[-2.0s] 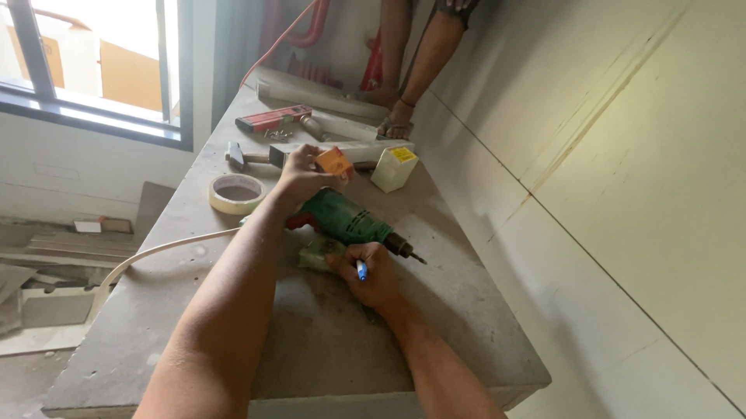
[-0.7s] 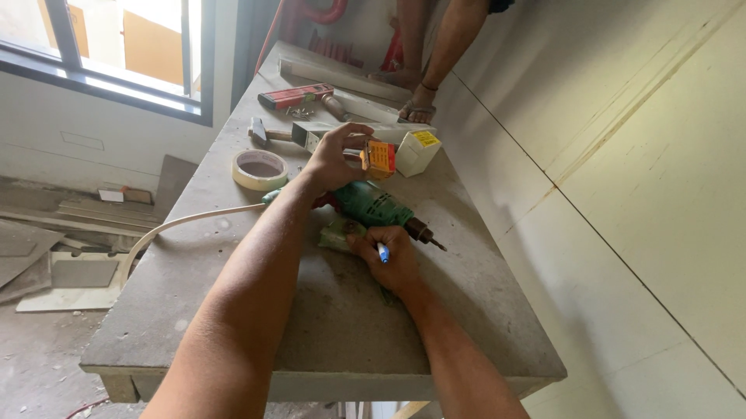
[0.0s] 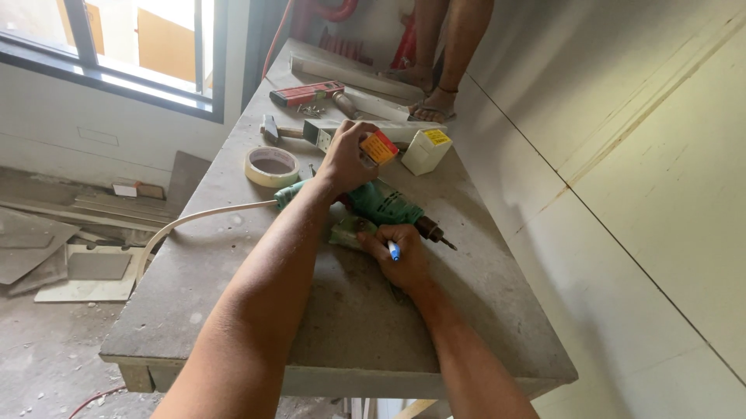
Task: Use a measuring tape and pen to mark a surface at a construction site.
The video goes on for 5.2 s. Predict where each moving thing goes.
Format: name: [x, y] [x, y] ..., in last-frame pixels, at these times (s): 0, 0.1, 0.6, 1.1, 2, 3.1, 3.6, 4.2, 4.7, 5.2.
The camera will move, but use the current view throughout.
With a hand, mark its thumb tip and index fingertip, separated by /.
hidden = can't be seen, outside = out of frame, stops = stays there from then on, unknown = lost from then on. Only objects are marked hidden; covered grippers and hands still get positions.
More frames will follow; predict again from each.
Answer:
small orange box: [378, 148] [379, 147] [396, 172] [394, 173] [375, 181] stops
pale green measuring tape: [351, 233] [352, 232] [358, 231] [361, 223] [360, 228] [372, 221] [395, 208] [374, 213] [329, 214] [339, 227]
white pen with blue cap: [393, 249] [395, 249] [403, 246] [404, 233] [400, 241] [409, 225] [439, 216] [408, 223] [361, 232] [366, 244]
left hand: [374, 164]/[375, 128] [378, 168]/[377, 129] [394, 171]/[383, 167] [394, 178]/[394, 160] [341, 243]/[359, 219] [355, 247]/[365, 223] [365, 225]/[380, 216] [355, 218]/[368, 204] [305, 221]/[316, 208] [319, 237]/[326, 217]
right hand: [360, 238]/[381, 258] [361, 237]/[381, 257] [368, 232]/[391, 255] [369, 230]/[392, 245] [362, 238]/[390, 251] [426, 227]/[440, 231] [387, 217]/[393, 218] [361, 210]/[369, 212] [328, 229]/[350, 238] [338, 240]/[361, 249]

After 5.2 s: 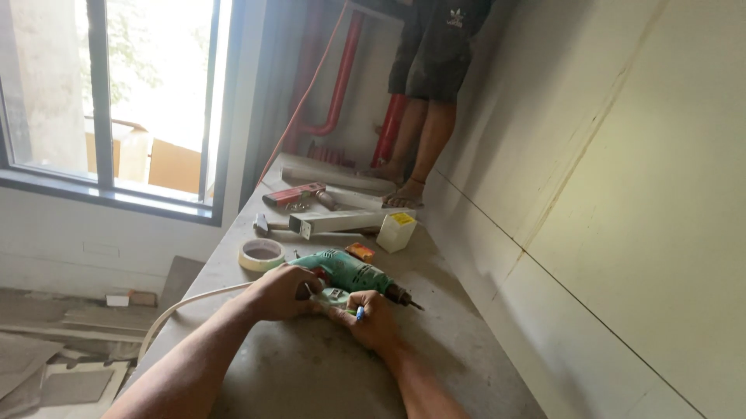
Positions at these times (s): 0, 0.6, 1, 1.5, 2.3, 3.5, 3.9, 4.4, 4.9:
pale green measuring tape: [333, 299] [340, 298] [349, 296] [344, 295] [340, 297] [355, 295] [354, 295] [360, 298] [361, 298]
white pen with blue cap: [359, 312] [371, 307] [380, 303] [380, 305] [373, 307] [393, 303] stops
left hand: [316, 310]/[321, 291] [323, 309]/[328, 290] [328, 303]/[335, 288] [324, 293]/[334, 283] [321, 297]/[329, 287] [338, 293]/[344, 282] [340, 296]/[342, 283] [341, 299]/[347, 288] [341, 300]/[349, 290]
right hand: [333, 312]/[355, 318] [343, 306]/[362, 315] [349, 303]/[372, 314] [349, 305]/[371, 316] [343, 306]/[366, 318] [362, 301]/[378, 316] [365, 301]/[381, 317] [366, 304]/[386, 319] [365, 306]/[387, 320]

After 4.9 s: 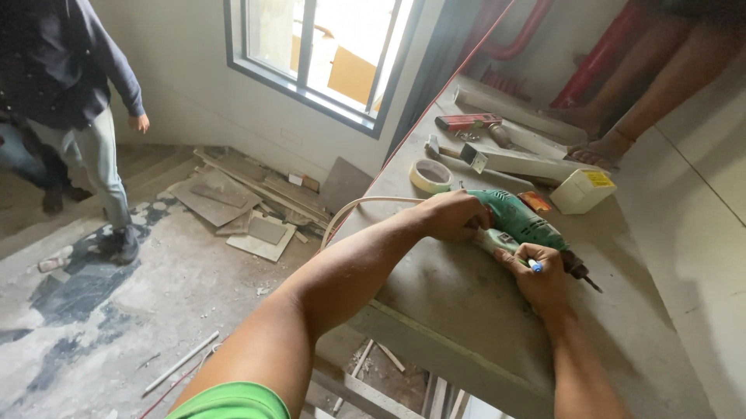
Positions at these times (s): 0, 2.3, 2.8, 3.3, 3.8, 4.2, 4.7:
pale green measuring tape: [497, 242] [513, 235] [505, 230] stops
white pen with blue cap: [534, 265] hidden [541, 253] [540, 248] [536, 249] stops
left hand: [475, 236]/[486, 230] [495, 223]/[499, 222] [484, 215]/[491, 211] [483, 211]/[482, 205] [490, 222]/[486, 210] [482, 231]/[488, 219] [483, 226]/[479, 218]

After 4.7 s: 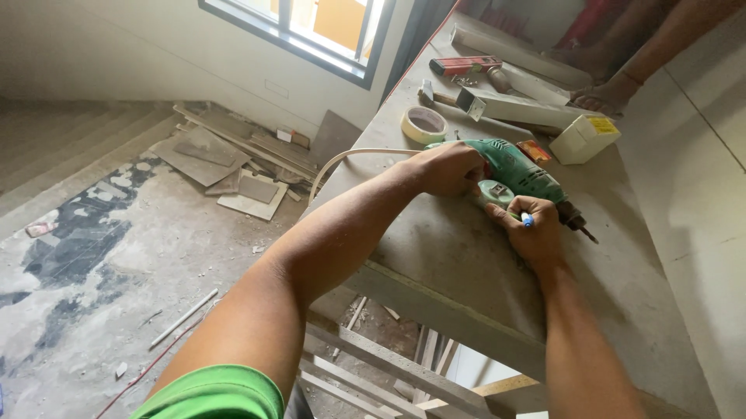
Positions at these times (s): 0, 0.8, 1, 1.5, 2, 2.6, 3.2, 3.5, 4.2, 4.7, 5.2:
white pen with blue cap: [526, 219] [532, 214] [533, 210] [535, 206] [529, 215] [539, 223] stops
right hand: [490, 206]/[510, 227] [493, 200]/[513, 221] [494, 198]/[514, 219] [494, 193]/[515, 215] [491, 200]/[511, 222] [499, 209]/[527, 231] [491, 206]/[521, 225] stops

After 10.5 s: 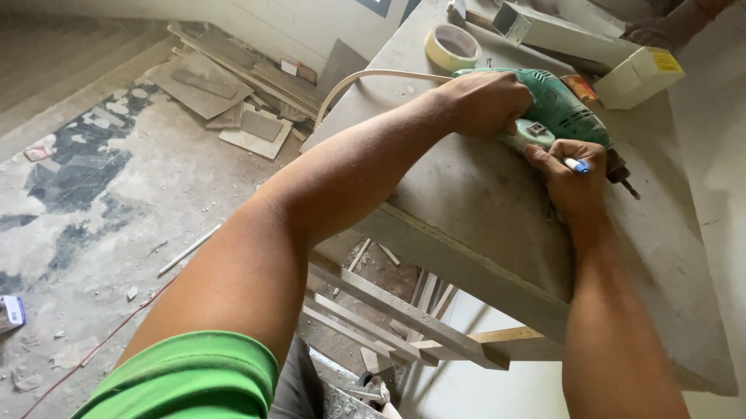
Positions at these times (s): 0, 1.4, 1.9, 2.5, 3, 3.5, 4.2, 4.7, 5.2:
left hand: [513, 128]/[508, 118] [512, 131]/[510, 120] [509, 134]/[508, 116] [512, 130]/[508, 114] [510, 132]/[510, 118] [517, 121]/[515, 117] [503, 117]/[491, 123] [503, 118]/[490, 128] [503, 118]/[490, 129]

